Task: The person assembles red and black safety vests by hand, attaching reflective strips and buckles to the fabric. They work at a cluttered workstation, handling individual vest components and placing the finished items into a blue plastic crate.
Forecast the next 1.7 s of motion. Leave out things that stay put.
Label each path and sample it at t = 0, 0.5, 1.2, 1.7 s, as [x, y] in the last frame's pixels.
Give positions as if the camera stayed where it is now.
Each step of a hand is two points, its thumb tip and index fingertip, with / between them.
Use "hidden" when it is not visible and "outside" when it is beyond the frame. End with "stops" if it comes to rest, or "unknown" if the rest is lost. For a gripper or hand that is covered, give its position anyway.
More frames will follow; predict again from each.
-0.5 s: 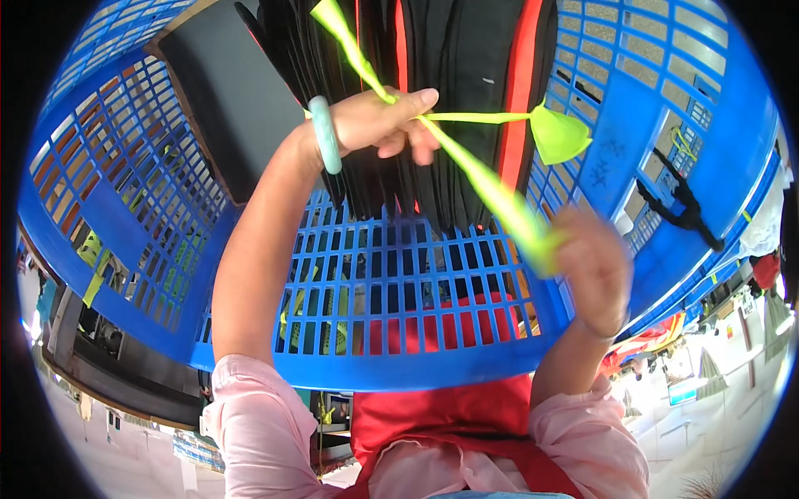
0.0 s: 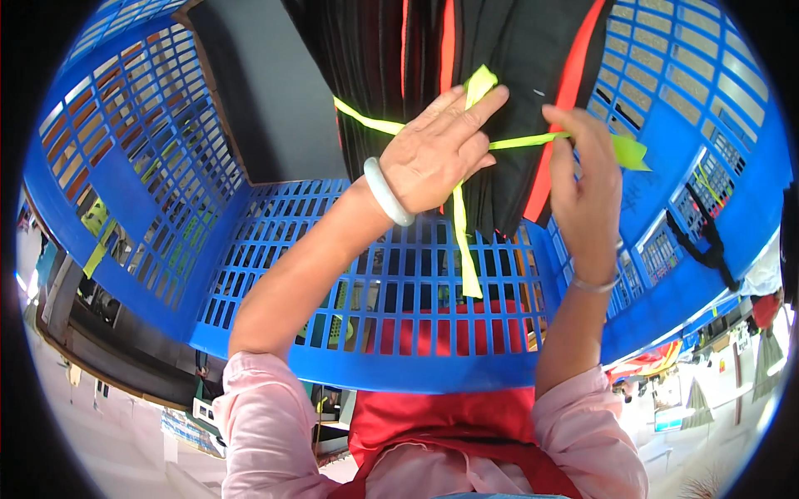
neon yellow fabric tie strip: [468, 147] [461, 134] [476, 101] [480, 152]
left hand: [481, 161]/[477, 143] [485, 147]/[489, 121] [426, 82]/[439, 135] [386, 124]/[375, 182]
right hand: [541, 148]/[535, 129] [495, 105]/[482, 116] [546, 58]/[541, 94] [640, 104]/[640, 143]

